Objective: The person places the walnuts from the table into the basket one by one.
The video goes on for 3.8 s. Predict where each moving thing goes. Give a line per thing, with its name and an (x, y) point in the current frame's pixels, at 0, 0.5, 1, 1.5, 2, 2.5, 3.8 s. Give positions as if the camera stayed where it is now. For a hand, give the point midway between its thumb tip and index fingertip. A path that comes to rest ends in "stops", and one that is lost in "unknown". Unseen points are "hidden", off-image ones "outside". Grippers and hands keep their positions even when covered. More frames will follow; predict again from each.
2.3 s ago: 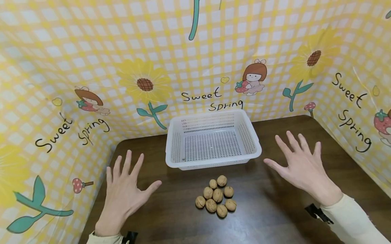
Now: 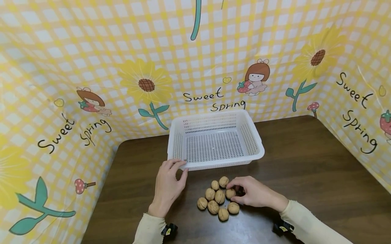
walnut: (230, 193) (231, 188) (222, 175) (215, 147) (211, 127) (220, 123) (224, 135)
right hand: (222, 193) (221, 187) (214, 174) (206, 149) (204, 128) (211, 121) (215, 130)

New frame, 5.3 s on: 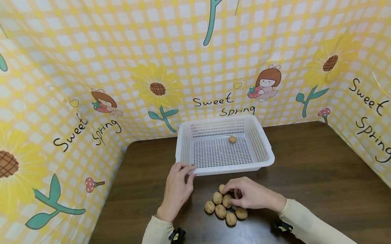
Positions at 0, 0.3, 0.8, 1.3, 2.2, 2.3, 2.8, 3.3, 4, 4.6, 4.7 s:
walnut: (227, 201) (228, 201) (228, 201) (228, 196) (226, 160) (224, 155) (219, 140) (220, 141) (221, 147) stops
right hand: (219, 197) (219, 201) (221, 201) (221, 196) (219, 162) (218, 156) (212, 141) (211, 142) (214, 147) (214, 138) (213, 137)

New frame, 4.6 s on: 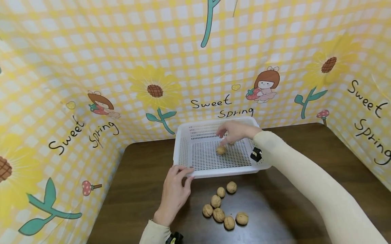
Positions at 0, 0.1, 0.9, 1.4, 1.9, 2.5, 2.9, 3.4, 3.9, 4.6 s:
walnut: (232, 187) (232, 187) (232, 187) (232, 187) (235, 190) (235, 190) (238, 190) (239, 193) (231, 173) (224, 140)
right hand: (212, 140) (211, 140) (217, 176) (222, 189) (224, 192) (226, 189) (230, 191) (230, 194) (224, 173) (217, 140)

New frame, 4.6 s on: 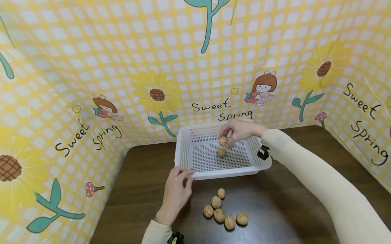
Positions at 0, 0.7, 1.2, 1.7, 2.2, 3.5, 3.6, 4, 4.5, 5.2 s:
walnut: (216, 202) (216, 202) (216, 202) (216, 202) (216, 202) (216, 202) (216, 202) (215, 203) (215, 203) (217, 189)
right hand: (217, 142) (217, 142) (219, 147) (218, 146) (213, 145) (210, 202) (209, 202) (209, 202) (208, 202) (210, 188)

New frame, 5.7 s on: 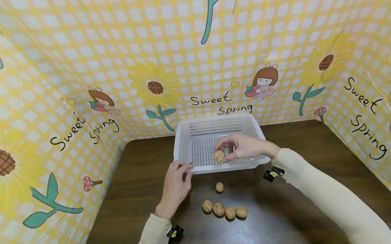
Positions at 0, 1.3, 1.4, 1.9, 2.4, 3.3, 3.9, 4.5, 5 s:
walnut: (219, 157) (218, 136) (219, 139) (218, 141) stops
right hand: (212, 156) (211, 136) (211, 137) (211, 140) (211, 134) (224, 190) (235, 210) stops

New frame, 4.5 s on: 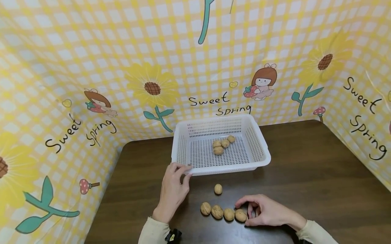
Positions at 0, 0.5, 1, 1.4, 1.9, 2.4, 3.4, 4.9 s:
walnut: (241, 216) (242, 214) (243, 203) (245, 193) (245, 163) (232, 136) (224, 131) (220, 139)
right hand: (233, 213) (234, 212) (234, 205) (235, 195) (236, 164) (224, 136) (215, 130) (205, 132)

